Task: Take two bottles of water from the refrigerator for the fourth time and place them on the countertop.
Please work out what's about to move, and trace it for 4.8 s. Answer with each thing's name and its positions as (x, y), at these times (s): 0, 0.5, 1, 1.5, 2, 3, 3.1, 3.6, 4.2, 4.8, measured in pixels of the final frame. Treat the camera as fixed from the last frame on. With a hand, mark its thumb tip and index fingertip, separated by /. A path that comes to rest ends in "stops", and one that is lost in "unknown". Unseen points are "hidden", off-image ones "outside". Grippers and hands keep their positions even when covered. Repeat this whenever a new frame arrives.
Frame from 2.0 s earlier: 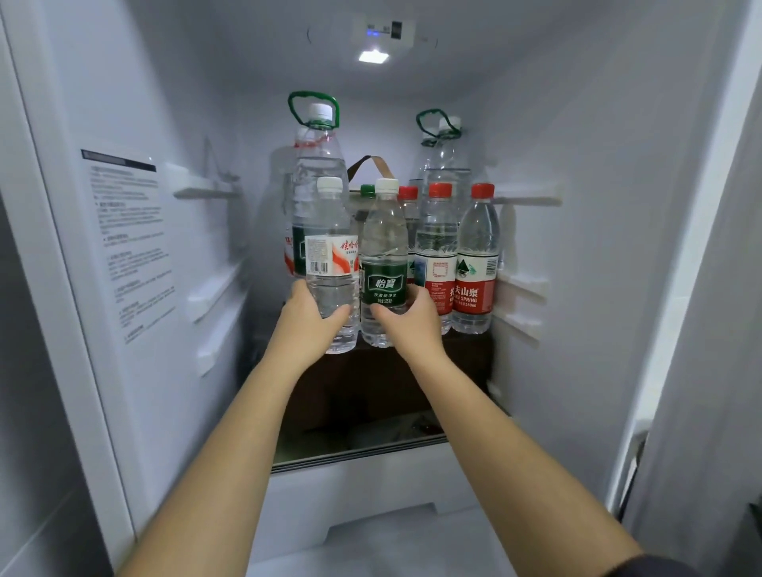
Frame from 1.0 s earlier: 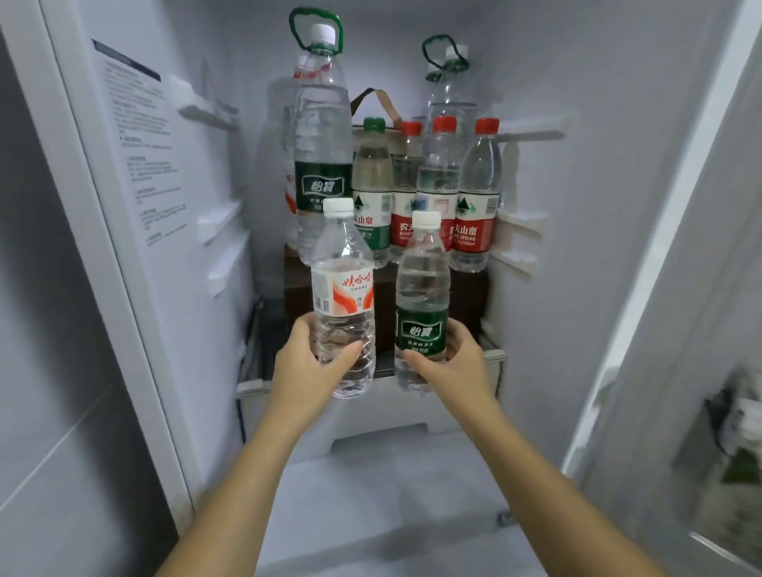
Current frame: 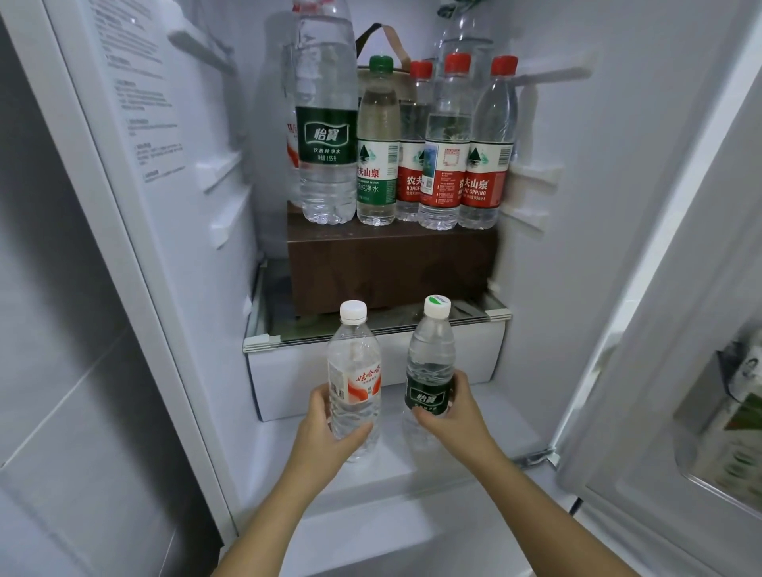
white-capped water bottle with red and white label: (355, 381) (356, 377) (377, 388) outside hidden hidden hidden hidden hidden hidden
small white-capped water bottle with dark green label: (430, 371) (433, 370) (468, 397) outside hidden hidden hidden hidden hidden hidden
left hand: (374, 425)/(343, 387) (383, 409)/(353, 374) (398, 421)/(374, 376) outside unknown
right hand: (410, 412)/(433, 371) (405, 394)/(424, 374) (433, 432)/(458, 400) outside unknown

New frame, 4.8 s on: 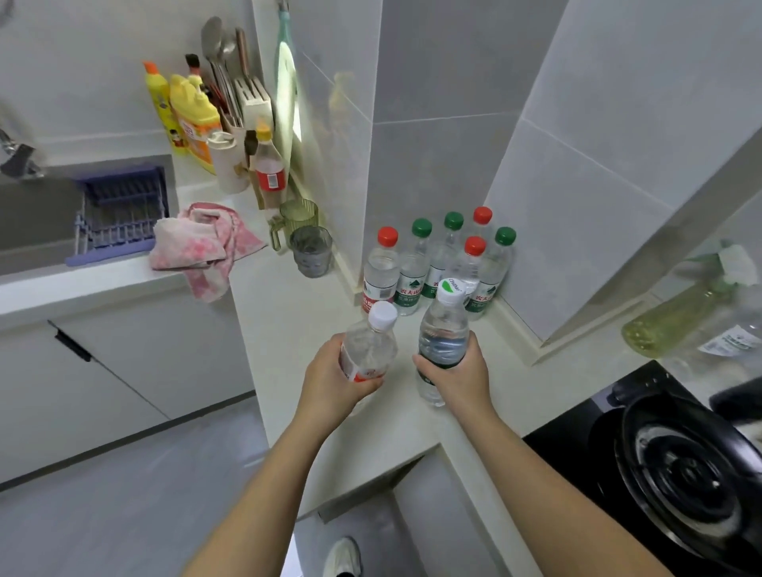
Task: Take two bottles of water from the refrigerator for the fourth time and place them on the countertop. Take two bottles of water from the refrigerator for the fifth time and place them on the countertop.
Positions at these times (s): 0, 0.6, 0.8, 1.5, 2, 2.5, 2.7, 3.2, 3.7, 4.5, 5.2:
white-capped water bottle with red and white label: (367, 355) (364, 347) (365, 349) (392, 306) (396, 303) (398, 301) (399, 301) (397, 302) (397, 302) (397, 302) hidden
small white-capped water bottle with dark green label: (443, 340) (431, 341) (429, 343) (428, 298) (430, 295) (433, 295) (436, 294) (425, 295) (425, 295) (425, 295) hidden
left hand: (382, 381)/(363, 342) (382, 372)/(361, 337) (379, 382)/(358, 357) (397, 335)/(368, 328) (401, 332)/(359, 303) (407, 331)/(367, 298) (405, 332)/(364, 297) (379, 363)/(343, 321) (360, 525)/(289, 468) unknown
right hand: (413, 361)/(440, 339) (408, 365)/(430, 335) (408, 377)/(431, 355) (413, 335)/(436, 334) (420, 330)/(436, 333) (422, 329)/(437, 332) (423, 330)/(437, 332) (421, 365)/(444, 339) (410, 485)/(418, 419) outside unknown

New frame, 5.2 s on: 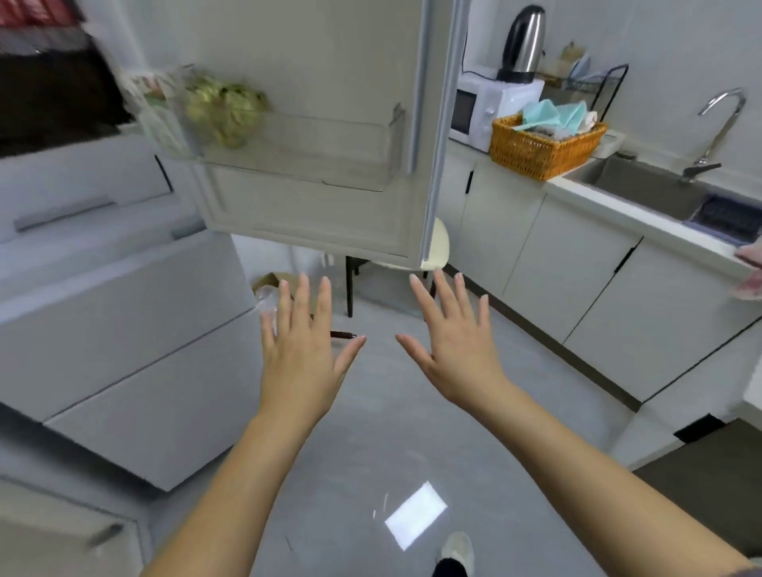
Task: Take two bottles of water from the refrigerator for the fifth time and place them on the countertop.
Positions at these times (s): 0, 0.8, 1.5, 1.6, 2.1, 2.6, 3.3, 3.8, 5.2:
red-capped water bottle with red label: hidden outside outside outside outside outside outside outside (32, 174)
red-capped water bottle with red label: hidden outside outside outside outside outside outside outside (104, 157)
left hand: (361, 335)/(321, 279) (101, 219)/(42, 185) outside outside outside (20, 2)/outside outside outside (75, 206)/(42, 195)
right hand: (400, 330)/(416, 274) (146, 230)/(141, 182) (34, 115)/(36, 76) (40, 103)/(45, 74) (64, 96)/(61, 93) (67, 98)/(67, 101) (34, 14)/outside (6, 2)/outside (98, 194)/(112, 167)

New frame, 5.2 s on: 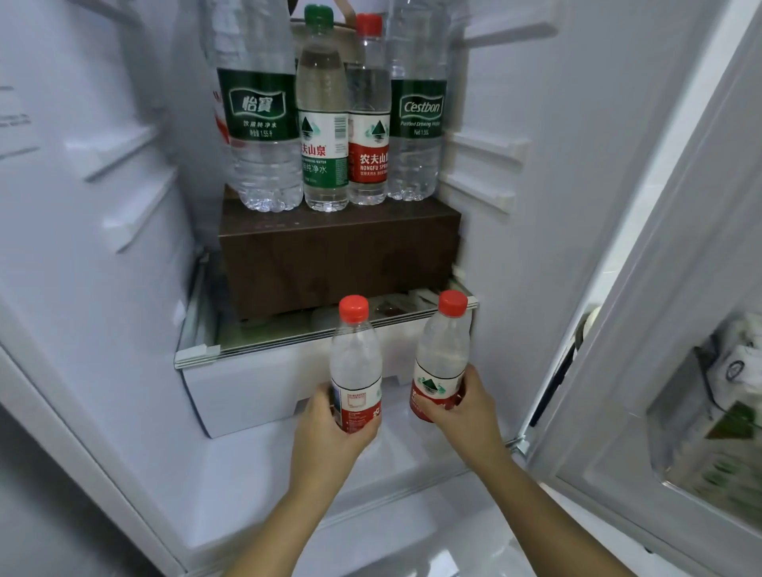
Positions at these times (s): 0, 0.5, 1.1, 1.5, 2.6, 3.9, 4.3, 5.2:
left hand: (384, 418)/(350, 393) (381, 417)/(344, 387) (377, 418)/(348, 380) (372, 426)/(353, 393) outside unknown
right hand: (411, 401)/(439, 367) (409, 398)/(437, 359) (407, 398)/(425, 355) (412, 399)/(428, 368) unknown

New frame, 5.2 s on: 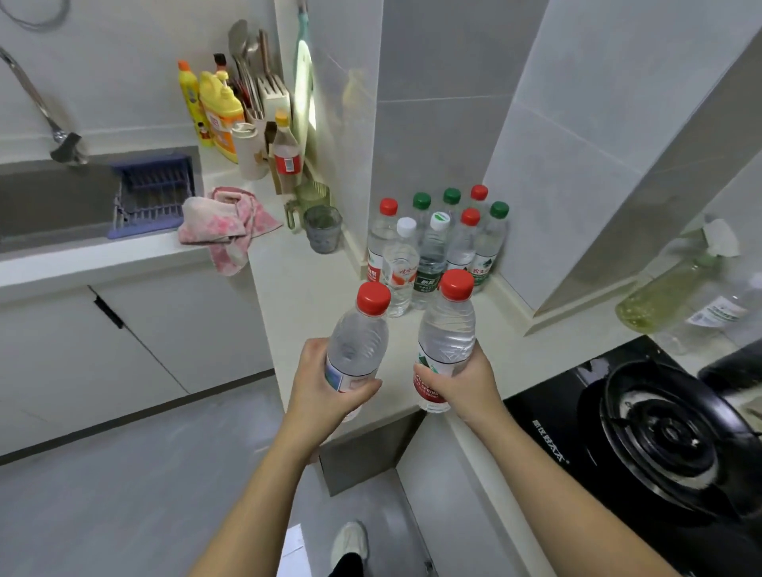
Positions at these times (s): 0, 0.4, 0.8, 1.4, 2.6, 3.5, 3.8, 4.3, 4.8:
red-capped water bottle with red label: (356, 349) (369, 322) (377, 313) (391, 312) (470, 282) stops
red-capped water bottle with red label: (445, 341) (445, 327) (438, 314) (450, 312) (507, 282) (503, 275) stops
left hand: (381, 383)/(354, 343) (385, 351)/(367, 322) (391, 342)/(376, 311) (404, 341)/(386, 318) (474, 308)/(451, 297) (474, 307)/(449, 298) (474, 310)/(449, 299) (401, 305)/(388, 323) (391, 312)/(365, 305)
right hand: (412, 369)/(433, 335) (419, 346)/(441, 322) (416, 334)/(434, 308) (426, 332)/(445, 320) (485, 306)/(507, 304) (488, 306)/(495, 299) (487, 305)/(496, 297) (452, 318)/(503, 294) (451, 310)/(500, 297)

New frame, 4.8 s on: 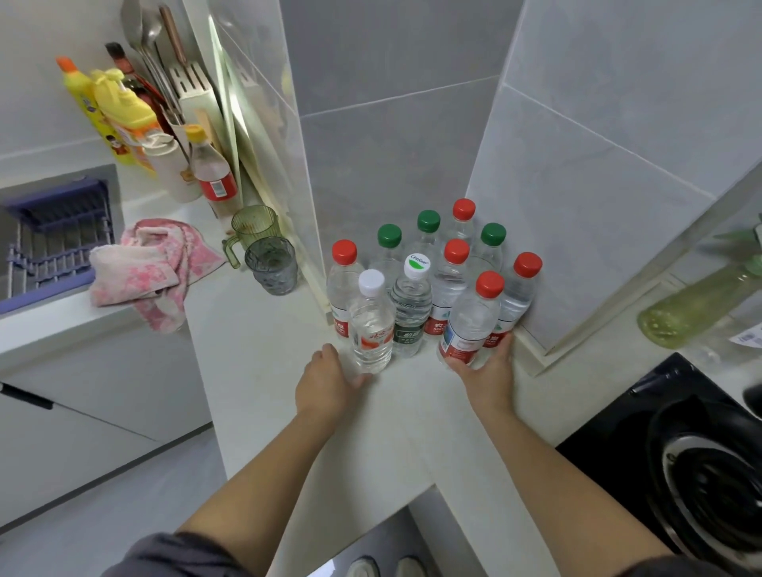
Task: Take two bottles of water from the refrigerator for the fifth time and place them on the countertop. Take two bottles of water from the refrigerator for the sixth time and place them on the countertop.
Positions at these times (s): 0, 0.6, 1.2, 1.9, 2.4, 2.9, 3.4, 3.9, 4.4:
left hand: (369, 371)/(336, 364) (373, 367)/(337, 313) (365, 515)/(312, 445) outside unknown
right hand: (443, 358)/(501, 331) (445, 359)/(499, 328) (431, 496)/(456, 412) outside unknown

